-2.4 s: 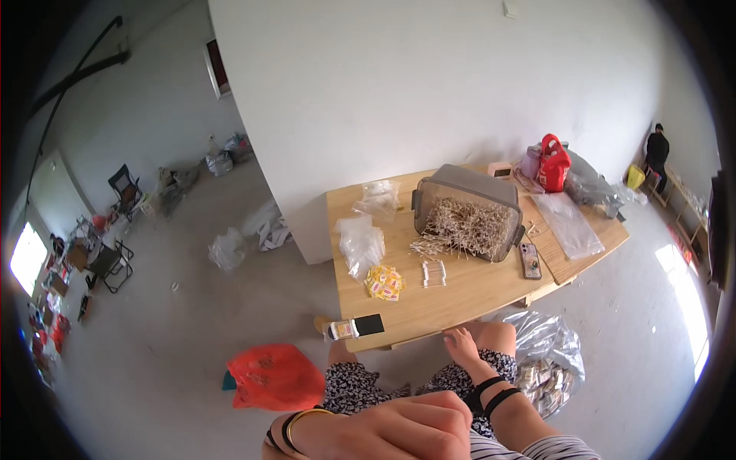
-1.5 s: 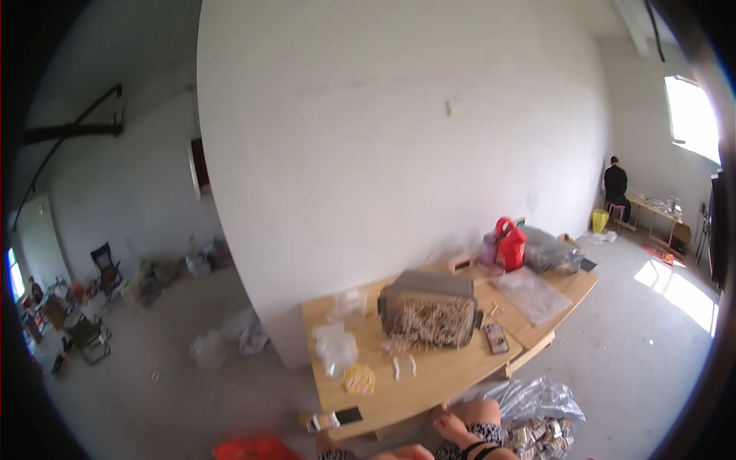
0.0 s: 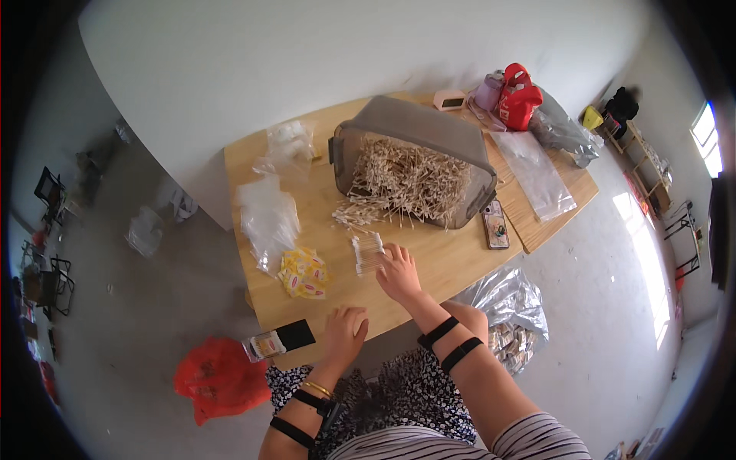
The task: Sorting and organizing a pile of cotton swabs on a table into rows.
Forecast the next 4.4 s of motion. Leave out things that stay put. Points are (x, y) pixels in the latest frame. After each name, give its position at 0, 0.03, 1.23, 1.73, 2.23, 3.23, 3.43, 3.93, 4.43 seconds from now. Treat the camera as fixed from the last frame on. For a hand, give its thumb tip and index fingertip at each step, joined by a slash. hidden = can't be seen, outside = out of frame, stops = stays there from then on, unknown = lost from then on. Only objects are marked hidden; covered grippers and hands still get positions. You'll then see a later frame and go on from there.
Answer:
row of wooden cotton swabs: (369, 260) (368, 258) (371, 268) (370, 270) (375, 269) (372, 274) (368, 276) (363, 277) (337, 299)
left hand: (367, 323)/(364, 315) (367, 320)/(365, 309) (386, 297)/(364, 267) (385, 296)/(364, 267) (382, 298)/(362, 268) (363, 294)/(342, 265) (361, 294)/(335, 268) (367, 291)/(339, 266) (275, 335)/(248, 316)
right hand: (381, 271)/(376, 257) (381, 268)/(375, 253) (381, 269)/(370, 262) (385, 260)/(374, 249) (397, 280)/(394, 260) (380, 286)/(382, 260) (366, 296)/(375, 260) (360, 297)/(368, 261) unknown

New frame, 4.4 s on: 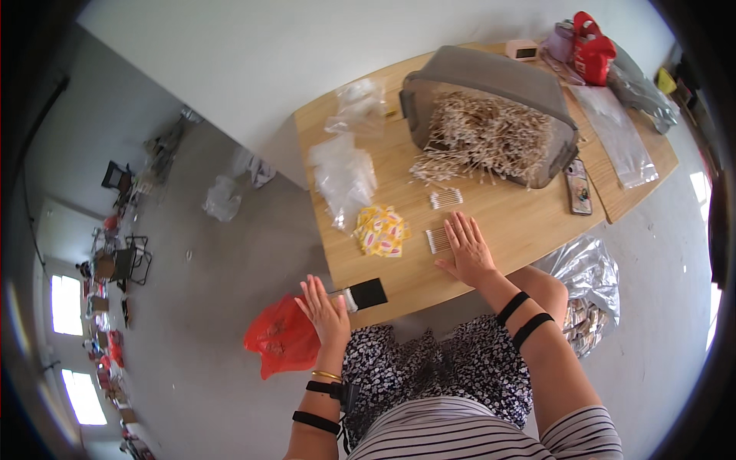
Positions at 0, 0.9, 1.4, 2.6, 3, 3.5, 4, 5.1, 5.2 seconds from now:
row of wooden cotton swabs: (407, 261) (365, 296) (354, 299) hidden hidden hidden hidden hidden hidden
bunch of wooden cotton swabs: (446, 198) (446, 198) (446, 198) (446, 198) (430, 203) (437, 201) (443, 211) (441, 225) (443, 227)
left hand: (343, 296)/(318, 278) (327, 291)/(338, 300) (317, 294)/(329, 303) (315, 316)/(315, 311) (442, 292)/(438, 276) (446, 230)/(435, 202) (444, 229)/(436, 201) (440, 248)/(417, 216) (445, 254)/(428, 220)

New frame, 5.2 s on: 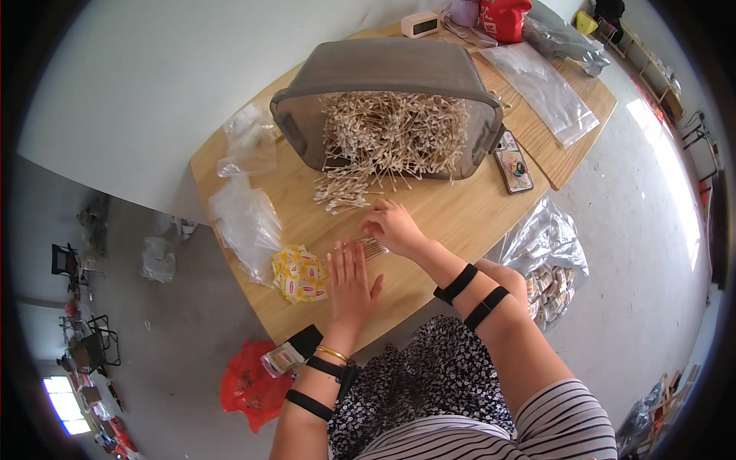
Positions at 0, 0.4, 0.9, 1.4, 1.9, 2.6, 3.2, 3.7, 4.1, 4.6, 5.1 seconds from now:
bunch of wooden cotton swabs: (368, 248) (368, 241) (363, 252) (357, 244) (366, 258) (360, 250) (355, 252) (358, 249) (351, 244) stops
left hand: (380, 274)/(351, 243) (379, 259)/(350, 228) (378, 275)/(353, 245) (372, 261)/(342, 229) (379, 274)/(351, 238) (374, 268)/(345, 233) (385, 284)/(355, 248) (383, 279)/(351, 246) (376, 262)/(341, 236) stops
right hand: (370, 228)/(367, 227) (385, 222)/(378, 216) (380, 227)/(373, 214) (392, 226)/(392, 216) (387, 228)/(389, 219) stops

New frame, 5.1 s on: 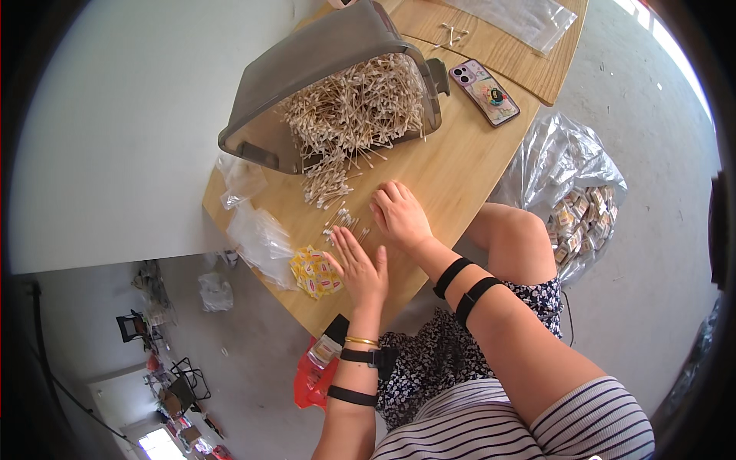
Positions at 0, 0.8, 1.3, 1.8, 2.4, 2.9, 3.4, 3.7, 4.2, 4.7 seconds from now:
bunch of wooden cotton swabs: (346, 227) (351, 230) (354, 231) (350, 238) (348, 242) (354, 231) stops
left hand: (381, 245)/(340, 227) (358, 239)/(337, 220) (381, 244)/(343, 224) (357, 255)/(319, 241) (364, 251)/(324, 240) (380, 244)/(342, 220) (380, 228)/(339, 212) (375, 230)/(337, 213) (379, 237)/(343, 216) (363, 246)/(337, 231)
right hand: (374, 208)/(377, 199) (371, 208)/(374, 199) (373, 208)/(375, 197) (367, 237)/(356, 207) (360, 254)/(347, 216) (388, 231)/(380, 189) stops

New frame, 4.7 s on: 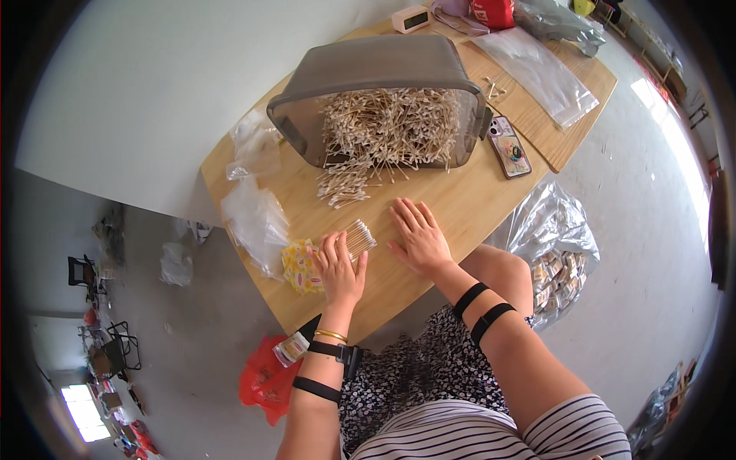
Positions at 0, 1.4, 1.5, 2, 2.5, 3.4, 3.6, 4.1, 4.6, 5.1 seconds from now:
small clear bag with yellow label: (291, 348) (291, 348) (291, 348) (291, 348) (291, 348) (291, 348) (291, 348) (304, 339) stops
bunch of wooden cotton swabs: (358, 238) (366, 242) (366, 242) (360, 250) (363, 247) (365, 251) (366, 252) (335, 317) (317, 331) (320, 328)
left hand: (365, 252)/(341, 232) (389, 259)/(356, 229) (387, 258)/(354, 229) (376, 262)/(338, 240) (379, 263)/(348, 238) (310, 304)/(297, 289) (290, 343)/(279, 333) (284, 333)/(300, 336) (280, 338)/(300, 336) (287, 335)/(301, 339)
right hand: (390, 242)/(394, 208) (391, 241)/(395, 206) (391, 243)/(394, 207) (367, 264)/(362, 226) (365, 263)/(361, 225) unknown

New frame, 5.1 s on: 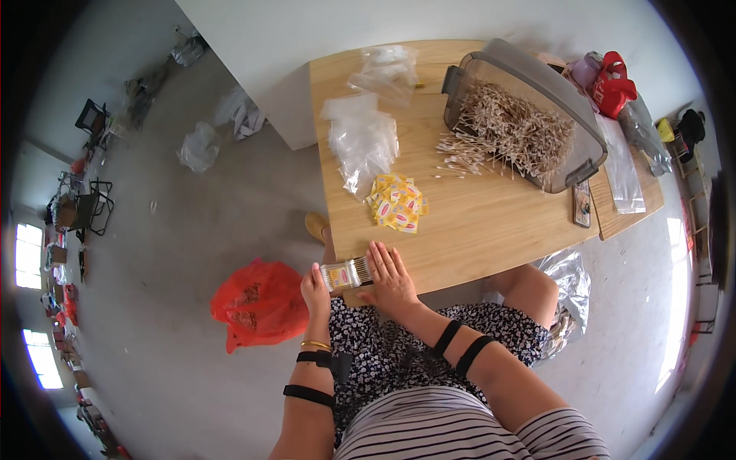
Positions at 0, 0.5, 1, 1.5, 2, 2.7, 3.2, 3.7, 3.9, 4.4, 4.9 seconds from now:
small clear bag with yellow label: (339, 275) (340, 275) (328, 277) (329, 277) (300, 286) (343, 348) (405, 381) (435, 400) (434, 387) (432, 355) (432, 350)
left hand: (315, 263)/(323, 275) (319, 269)/(328, 268) (344, 270)/(340, 264) (344, 268)/(342, 263) (313, 279)/(317, 275) (354, 317)/(349, 303) (376, 336)/(379, 325) (395, 349)/(404, 333) (407, 336)/(408, 329) (403, 319)/(401, 311) (406, 316)/(403, 309)
right hand: (358, 294)/(369, 251) (360, 287)/(366, 255) (355, 271)/(355, 255) (364, 276)/(355, 268) (332, 287)/(326, 278) (362, 322)/(361, 313) (407, 329)/(400, 319) (431, 336)/(427, 326) (428, 329)/(425, 324) (425, 310)/(422, 303) (426, 309)/(425, 303)

